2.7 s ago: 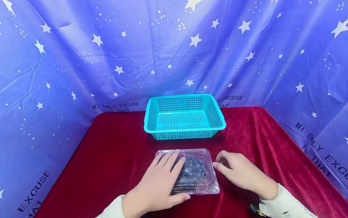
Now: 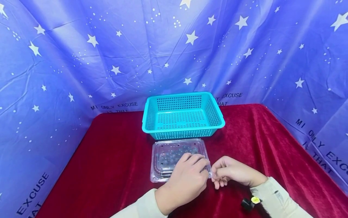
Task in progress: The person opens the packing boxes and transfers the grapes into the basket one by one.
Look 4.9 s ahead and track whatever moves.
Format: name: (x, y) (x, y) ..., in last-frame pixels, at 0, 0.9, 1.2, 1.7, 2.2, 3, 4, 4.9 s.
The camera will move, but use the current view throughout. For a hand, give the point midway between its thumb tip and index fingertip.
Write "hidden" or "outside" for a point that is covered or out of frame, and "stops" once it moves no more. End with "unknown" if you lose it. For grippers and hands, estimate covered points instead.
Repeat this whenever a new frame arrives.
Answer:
left hand: (208, 175) (202, 173) (194, 174) (180, 176) (169, 178) (162, 177) (164, 174) (160, 171)

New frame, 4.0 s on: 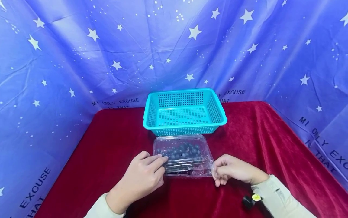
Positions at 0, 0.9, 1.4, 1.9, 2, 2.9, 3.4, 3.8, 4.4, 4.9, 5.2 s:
left hand: (165, 170) (161, 168) (161, 163) (159, 151) (159, 149) (159, 131) (161, 124) stops
right hand: (222, 178) (221, 177) (222, 177) (222, 173) (222, 172) (207, 157) (202, 158) (199, 163) stops

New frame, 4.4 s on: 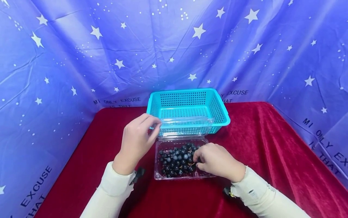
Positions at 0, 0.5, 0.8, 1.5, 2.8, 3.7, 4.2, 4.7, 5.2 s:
small bunch of dark grapes: (181, 170) (181, 170) (181, 170) (180, 170) (181, 169) (185, 167) (190, 164) (195, 159) (198, 155)
right hand: (201, 164) (199, 165) (200, 165) (202, 167) (200, 164) (203, 160) (205, 155) (209, 150) (213, 145)

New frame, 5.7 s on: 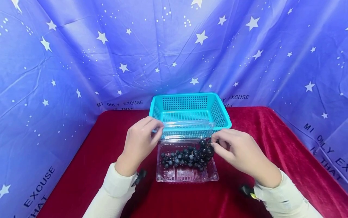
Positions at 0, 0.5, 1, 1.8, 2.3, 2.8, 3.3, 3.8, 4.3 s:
small bunch of dark grapes: (204, 152) (211, 148) (217, 142) (225, 132) (223, 126) (222, 122) (224, 116) (222, 114) (218, 115)
right hand: (219, 145) (226, 141) (232, 135) (244, 125) (240, 119) (237, 111) (240, 106) (237, 104) (231, 106)

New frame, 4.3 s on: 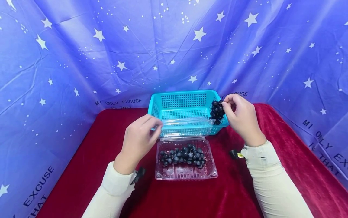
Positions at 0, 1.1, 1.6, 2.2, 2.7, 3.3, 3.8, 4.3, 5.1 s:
small bunch of dark grapes: (217, 112) (212, 118) (208, 121) (205, 121) (194, 122) stops
right hand: (230, 103) (222, 110) (219, 116) (219, 121) (219, 121) (220, 122) (221, 134) (213, 148) (210, 155)

